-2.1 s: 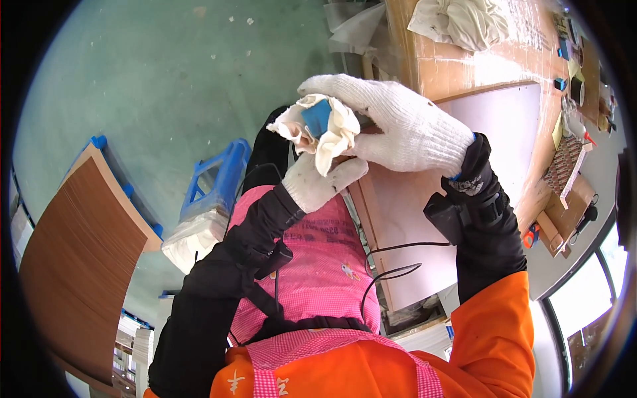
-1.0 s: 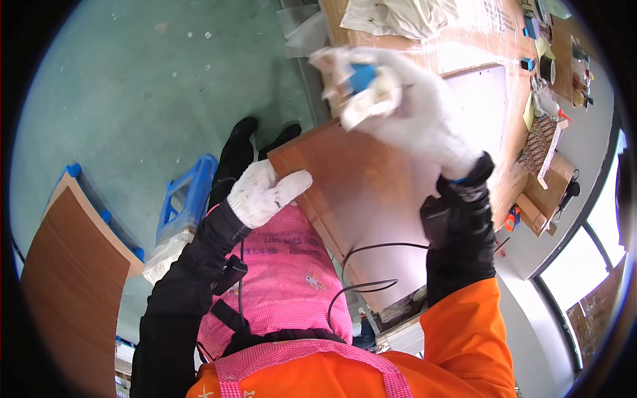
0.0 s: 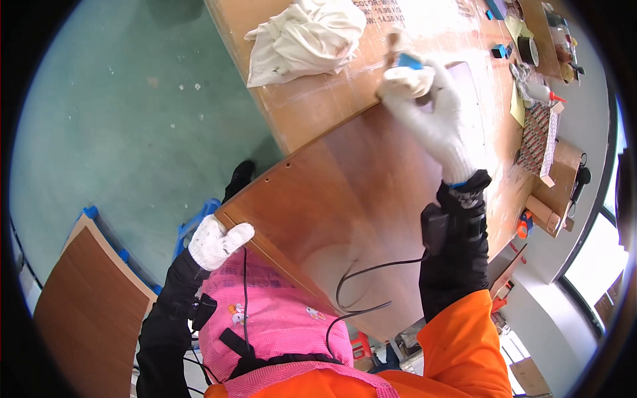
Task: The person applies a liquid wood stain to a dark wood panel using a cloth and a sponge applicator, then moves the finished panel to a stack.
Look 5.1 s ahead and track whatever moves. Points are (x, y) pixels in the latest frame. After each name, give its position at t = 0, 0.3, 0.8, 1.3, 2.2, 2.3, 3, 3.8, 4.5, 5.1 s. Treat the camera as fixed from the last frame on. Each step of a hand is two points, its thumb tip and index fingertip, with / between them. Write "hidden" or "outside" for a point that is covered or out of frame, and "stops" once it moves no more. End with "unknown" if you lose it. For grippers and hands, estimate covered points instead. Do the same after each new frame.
cloth-wrapped applicator with blue tip: (406, 72) (286, 146) (441, 65) (486, 61) (505, 65) (497, 64) (515, 145) (506, 119) stops
dark wood panel: (363, 204) (383, 230) (378, 228) (403, 220) (399, 219) (396, 217) (388, 226) (385, 209) stops
left hand: (245, 242)/(245, 225) (246, 238)/(246, 213) (268, 210)/(271, 184) (299, 213)/(264, 207) (290, 219)/(252, 207) (287, 219)/(250, 208) (279, 213)/(241, 201) (268, 139)/(254, 184) (243, 92)/(243, 134) (221, 115)/(223, 113)
right hand: (379, 92)/(388, 63) (311, 166)/(303, 124) (419, 87)/(434, 66) (469, 69)/(476, 66) (486, 72)/(489, 69) (480, 71)/(482, 68) (496, 144)/(501, 143) (443, 95)/(475, 86) (426, 130)/(459, 118) (390, 103)/(433, 91)

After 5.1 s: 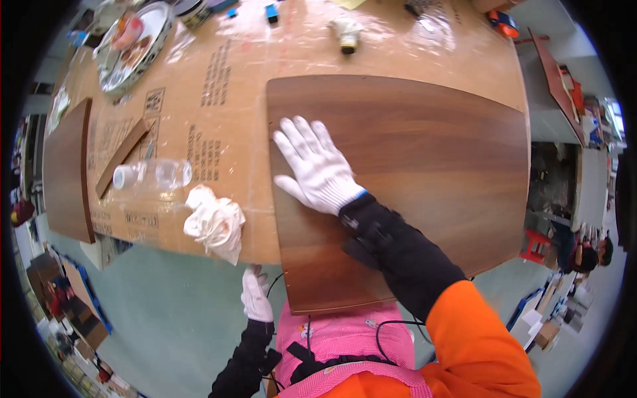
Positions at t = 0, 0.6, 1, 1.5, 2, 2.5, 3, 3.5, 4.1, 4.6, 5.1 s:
dark wood panel: (408, 184) (408, 184) (402, 199) (406, 212) (407, 227) (417, 232) (433, 218) (396, 200) (380, 198) (221, 267) (103, 316)
left hand: (246, 277)/(251, 266) (252, 266)/(237, 262) (267, 295)/(273, 290) (276, 287)/(283, 287) (275, 280)/(272, 287) (263, 278)/(259, 279) (265, 258)/(264, 257) (266, 265)/(264, 264) (250, 299)/(274, 285) (182, 344)/(197, 330) (137, 386)/(141, 374)
right hand: (281, 181)/(283, 134) (475, 124)/(492, 114) (518, 167)/(522, 169) (555, 197)/(547, 197) (557, 205)/(549, 202) (556, 207)/(545, 204) (552, 208)/(541, 205) (548, 203)/(549, 198) (535, 173)/(538, 162) (466, 205)/(463, 169) (60, 230)/(64, 217)

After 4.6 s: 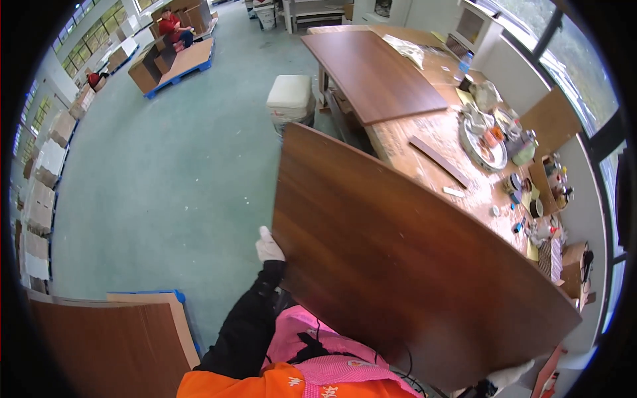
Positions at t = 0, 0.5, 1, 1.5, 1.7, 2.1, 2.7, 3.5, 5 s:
dark wood panel: (403, 264) (285, 119) (316, 89) (365, 87) (369, 87) (367, 86) (364, 88) (369, 102) hidden
left hand: (261, 227)/(273, 241) (149, 141)/(162, 150) (207, 60)/(203, 77) (307, 38)/(300, 49) (325, 39)/(318, 48) (328, 42)/(321, 47) (308, 51)/(304, 54) (303, 44)/(293, 51) (378, 150)/(370, 161)
right hand: (524, 329)/(527, 322) (476, 158)/(469, 153) (427, 124)/(425, 126) (436, 146)/(430, 152) (434, 143)/(426, 149) (432, 143)/(427, 151) (438, 151)/(439, 161) (379, 164)/(373, 169) (268, 274)/(263, 266)

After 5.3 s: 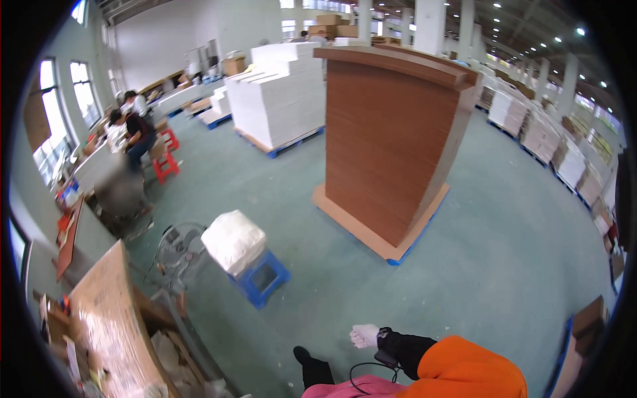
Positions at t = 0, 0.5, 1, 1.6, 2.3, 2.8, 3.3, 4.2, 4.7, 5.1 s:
dark wood panel: (396, 57) (396, 57) (396, 57) (396, 57) (382, 62) (376, 62) (376, 61) (388, 69) (399, 78) (389, 84)
left hand: outside (260, 238)/(267, 252) (314, 121)/(314, 117) (301, 58)/(294, 58) (316, 57)/(319, 57) (308, 51)/(310, 49) (296, 54)/(303, 64) (314, 81)/(316, 79) (329, 89)/(331, 87) (285, 109)/(289, 106)
right hand: (352, 328)/(355, 333) (415, 223)/(412, 226) (480, 106)/(485, 103) (486, 103)/(490, 104) (505, 117)/(511, 122) (505, 113)/(514, 122) (499, 114)/(506, 118) (443, 80)/(434, 74) (457, 77)/(453, 76) (478, 94)/(470, 89)

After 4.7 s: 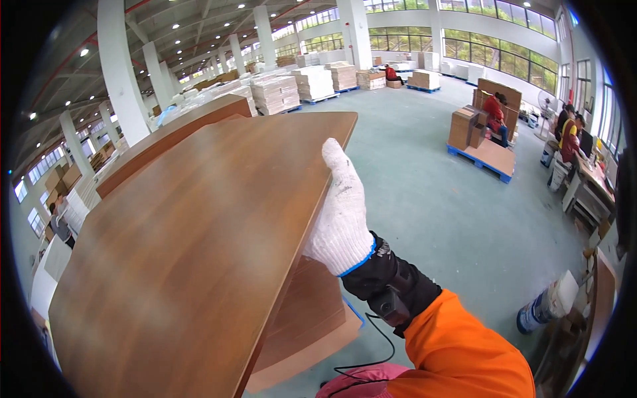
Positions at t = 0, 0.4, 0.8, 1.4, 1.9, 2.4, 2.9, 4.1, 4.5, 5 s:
dark wood panel: (194, 244) (223, 308) (259, 395) outside hidden hidden hidden hidden hidden hidden
left hand: (140, 363)/(133, 346) outside unknown
right hand: (333, 140)/(298, 140) (361, 136)/(332, 136) (384, 167)/(351, 168) outside unknown

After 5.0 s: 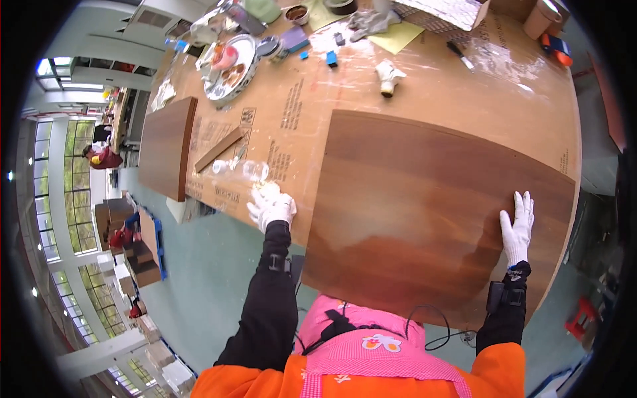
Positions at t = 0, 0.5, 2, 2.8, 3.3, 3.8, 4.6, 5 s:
crumpled white rag: (269, 202) (402, 212) (560, 165) (538, 259) (551, 215) (530, 331) (525, 321) (530, 300)
left hand: (283, 200)/(261, 187) (339, 203)/(343, 186) (311, 181)/(302, 163) (312, 174)/(301, 158) (307, 170)/(297, 156) (310, 165)/(299, 151) stops
right hand: (505, 214)/(518, 195) (408, 218)/(415, 196) (552, 168)/(558, 155) (524, 279)/(525, 272) (540, 214)/(541, 211) (512, 331)/(520, 324) (514, 321)/(523, 316) (516, 299)/(532, 295)

